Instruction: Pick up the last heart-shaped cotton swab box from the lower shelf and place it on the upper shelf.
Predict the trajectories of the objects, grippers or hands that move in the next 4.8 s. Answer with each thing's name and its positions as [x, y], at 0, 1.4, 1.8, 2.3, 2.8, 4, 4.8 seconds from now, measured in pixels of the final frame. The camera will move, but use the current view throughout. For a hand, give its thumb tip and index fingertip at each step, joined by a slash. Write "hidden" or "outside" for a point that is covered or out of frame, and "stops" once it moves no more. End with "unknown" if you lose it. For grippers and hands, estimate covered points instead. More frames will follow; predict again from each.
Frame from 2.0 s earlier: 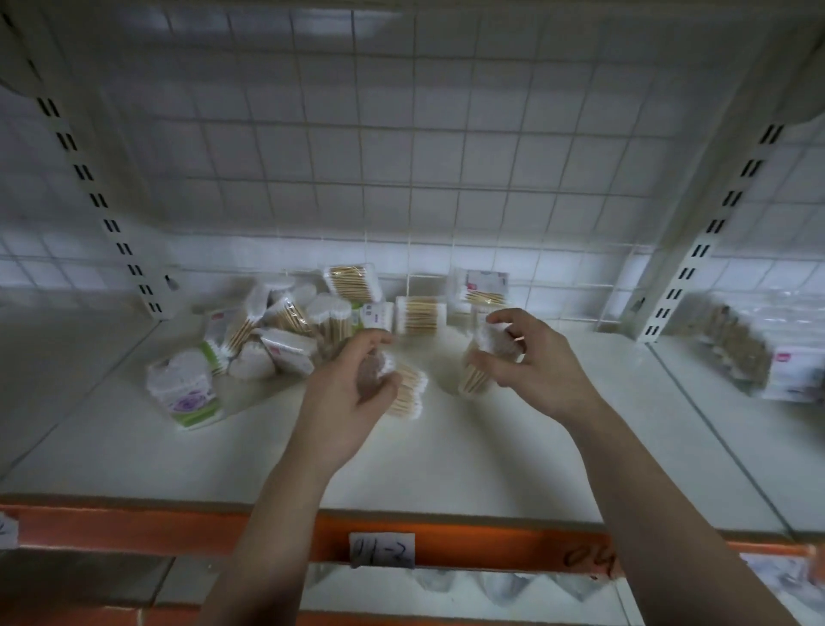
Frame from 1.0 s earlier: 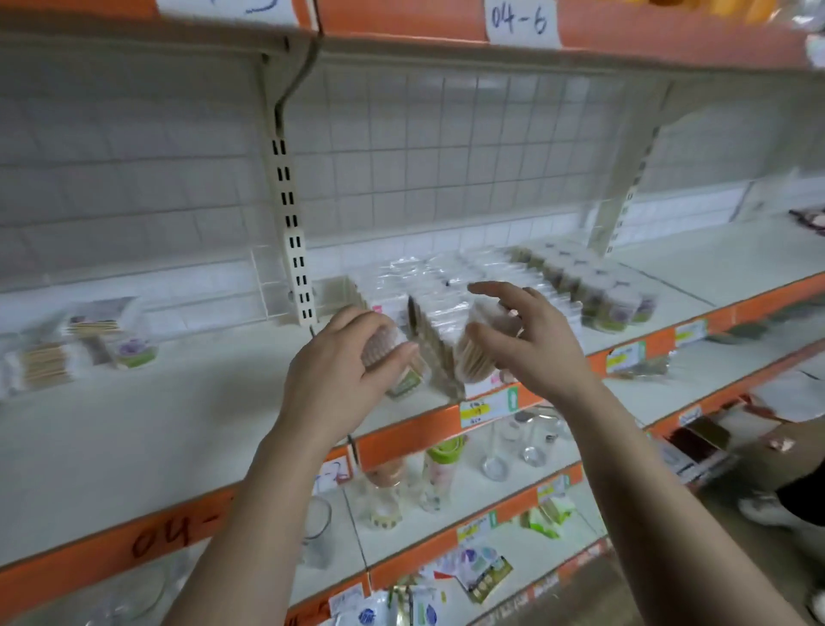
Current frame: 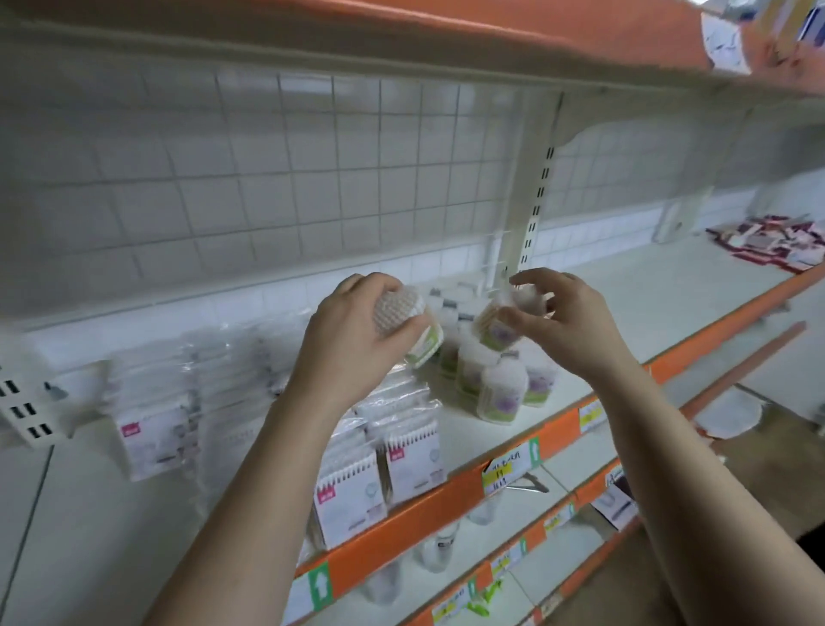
heart-shaped cotton swab box: [410, 325] [491, 286] [508, 272] [531, 287] [519, 312] hidden hidden
heart-shaped cotton swab box: [509, 318] [502, 294] [502, 292] [507, 286] [511, 281] hidden hidden
left hand: [423, 317]/[405, 293] [508, 286]/[482, 271] [513, 282]/[502, 259] [547, 293]/[525, 273] [532, 318]/[511, 295] [437, 326]/[415, 329] unknown
right hand: [502, 310]/[509, 282] [493, 300]/[493, 287] [497, 296]/[492, 283] [536, 301]/[529, 294] [541, 295]/[534, 288] [468, 309]/[454, 301] outside

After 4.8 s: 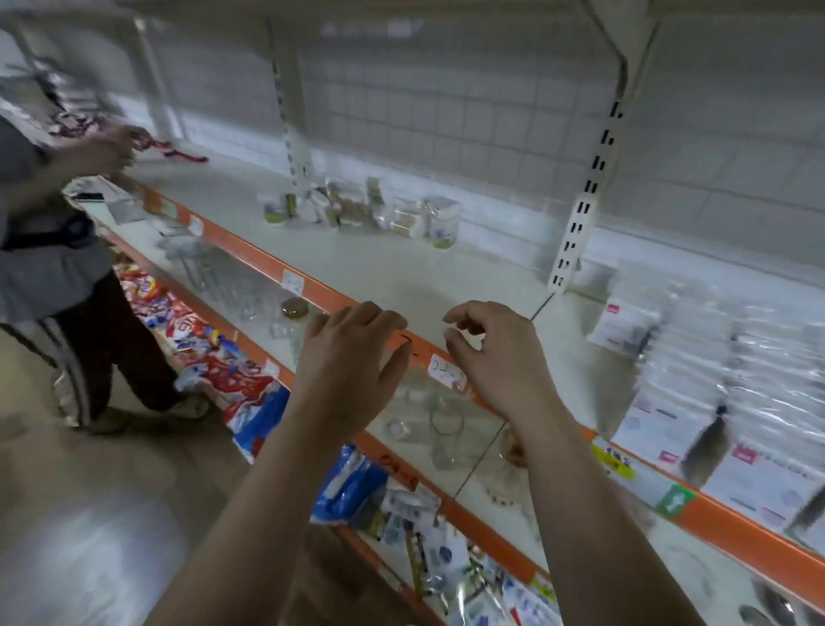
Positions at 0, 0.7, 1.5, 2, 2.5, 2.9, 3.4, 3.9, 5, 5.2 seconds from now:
flat cotton swab pack with pink logo: hidden [321, 210] [321, 210] [320, 210] [324, 204] [328, 210] [327, 214] [352, 217] [506, 355] [542, 343]
flat cotton swab pack with pink logo: hidden [330, 192] [330, 192] [330, 192] [323, 183] [317, 175] [307, 172] [325, 183] [463, 299] [508, 300]
left hand: [405, 342]/[400, 325] [288, 238]/[288, 223] [281, 185]/[287, 179] [285, 176]/[294, 172] [310, 173]/[324, 172] [320, 180]/[318, 183] [306, 166]/[311, 156] [324, 167]/[340, 156] [476, 292]/[487, 281] [517, 297]/[527, 286]
right hand: [450, 328]/[442, 316] [326, 216]/[325, 211] [313, 198]/[318, 188] [312, 204]/[319, 195] [322, 195]/[328, 186] [324, 201]/[331, 191] [324, 203]/[333, 194] [354, 210]/[359, 200] [510, 348]/[522, 329] [549, 336]/[560, 318]

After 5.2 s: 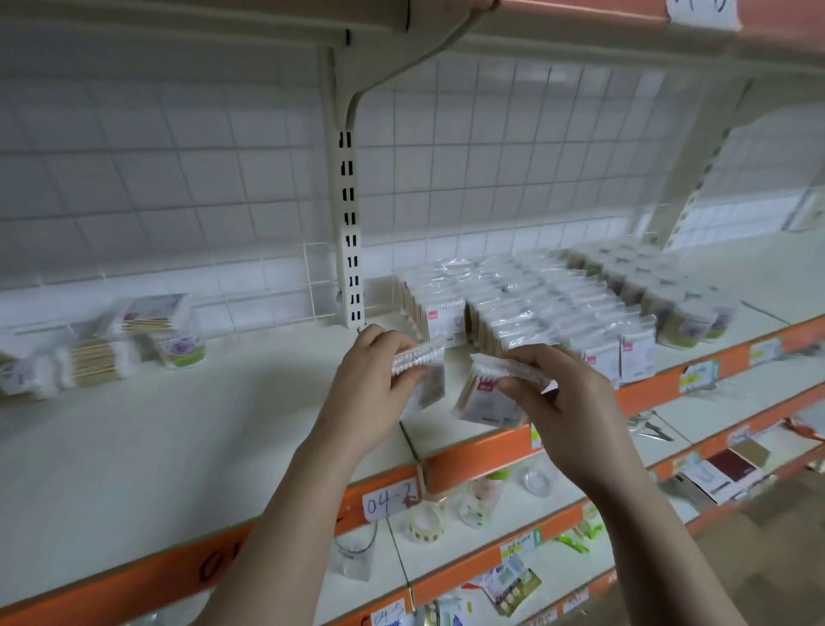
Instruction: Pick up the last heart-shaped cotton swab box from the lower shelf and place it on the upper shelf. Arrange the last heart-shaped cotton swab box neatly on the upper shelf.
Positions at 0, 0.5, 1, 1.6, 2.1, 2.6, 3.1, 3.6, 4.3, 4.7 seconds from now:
flat cotton swab pack with pink logo: [498, 392] [495, 345] [494, 344] [491, 334] [459, 323] [461, 344] stops
flat cotton swab pack with pink logo: [423, 374] [454, 323] [459, 323] [458, 314] [453, 312] [446, 311] [446, 311] hidden hidden hidden
left hand: [420, 364]/[417, 347] [454, 325]/[447, 305] [457, 328]/[446, 312] [448, 313]/[427, 288] [404, 335]/[395, 326] [399, 335]/[392, 328] [401, 337]/[395, 332] [382, 333]/[374, 325] [173, 380]/[170, 363] [70, 382]/[75, 368]
right hand: [507, 383]/[504, 361] [506, 333]/[502, 318] [500, 332]/[498, 316] [495, 321]/[493, 307] [462, 313]/[459, 300] [460, 337]/[456, 319] [452, 327]/[446, 313] [436, 310]/[431, 306] [232, 355]/[224, 347] [155, 343]/[148, 335]

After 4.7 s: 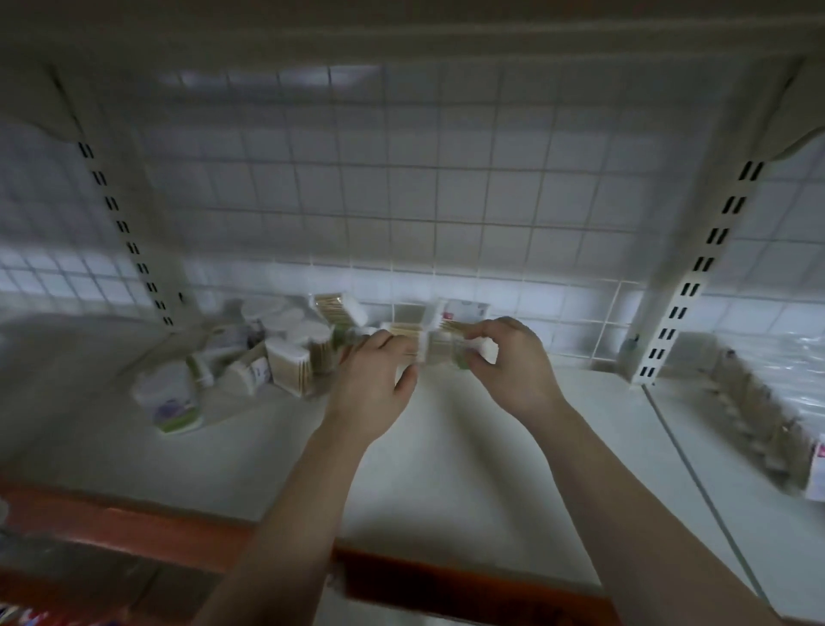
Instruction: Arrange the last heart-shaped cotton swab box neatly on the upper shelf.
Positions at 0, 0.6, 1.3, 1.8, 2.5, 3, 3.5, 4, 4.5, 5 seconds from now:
flat cotton swab pack with pink logo: [459, 316] [443, 314] [451, 313] [494, 309] [544, 393] [568, 399] [654, 414] outside outside outside
heart-shaped cotton swab box: [464, 352] [464, 352] [464, 352] [464, 352] [475, 339] [481, 345] [535, 367] [659, 405] [705, 444] [712, 444]
left hand: [409, 364]/[410, 351] [393, 347]/[396, 337] [400, 355]/[404, 343] [417, 354]/[421, 341] [482, 349]/[478, 325] [488, 355]/[479, 321] [550, 376]/[533, 344] [708, 429]/[670, 375] [769, 476]/[713, 413] [771, 469]/[729, 405]
right hand: [473, 349]/[466, 339] [440, 327]/[446, 324] [434, 330]/[460, 297] [480, 317]/[511, 290] [534, 388]/[558, 368] [567, 394]/[577, 372] [657, 404]/[663, 384] outside outside outside

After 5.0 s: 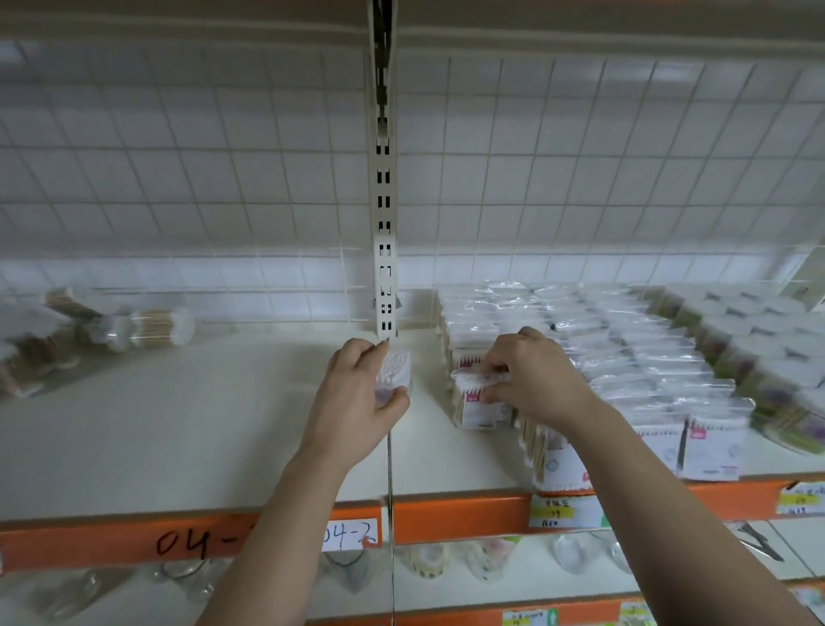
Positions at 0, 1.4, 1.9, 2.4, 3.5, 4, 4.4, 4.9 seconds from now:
flat cotton swab pack with pink logo: [481, 399] [485, 379] stops
heart-shaped cotton swab box: [392, 376] [804, 359] outside outside outside outside outside outside
left hand: [401, 385]/[384, 341] outside/[795, 309] outside outside outside outside outside outside
right hand: [479, 391]/[480, 366] outside outside outside outside outside outside outside

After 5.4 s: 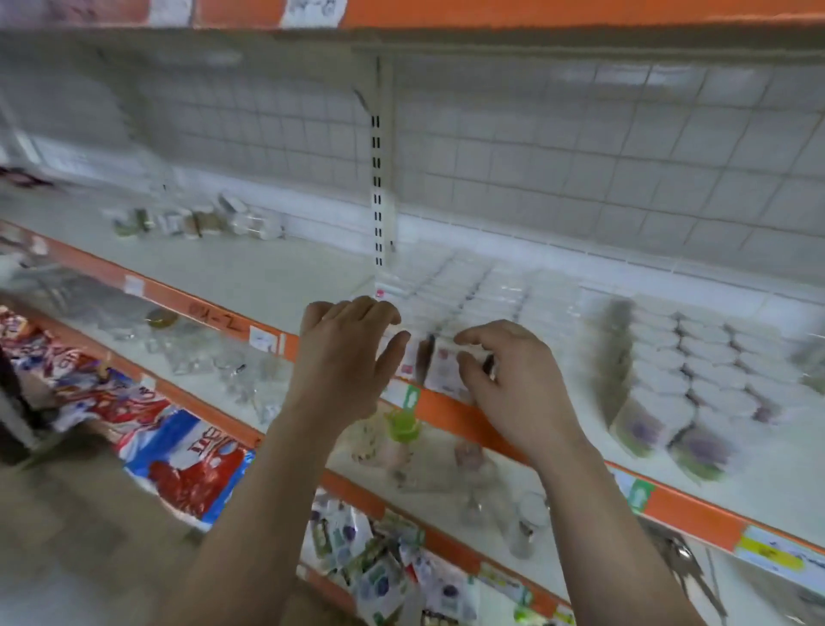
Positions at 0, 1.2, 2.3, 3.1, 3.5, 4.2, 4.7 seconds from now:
flat cotton swab pack with pink logo: hidden [107, 194] [142, 198] [155, 194] [159, 196] [167, 199] [174, 202]
left hand: [393, 330]/[383, 325] [108, 244]/[118, 245] [143, 202]/[154, 203] [164, 198]/[176, 201] [174, 197]/[186, 199] [211, 191]/[219, 183] [222, 192]/[228, 188]
right hand: [458, 353]/[446, 339] [159, 237]/[156, 233] [178, 215]/[180, 208] [198, 211]/[202, 205] [203, 214]/[207, 209] [211, 225]/[208, 216] [223, 224]/[217, 215]

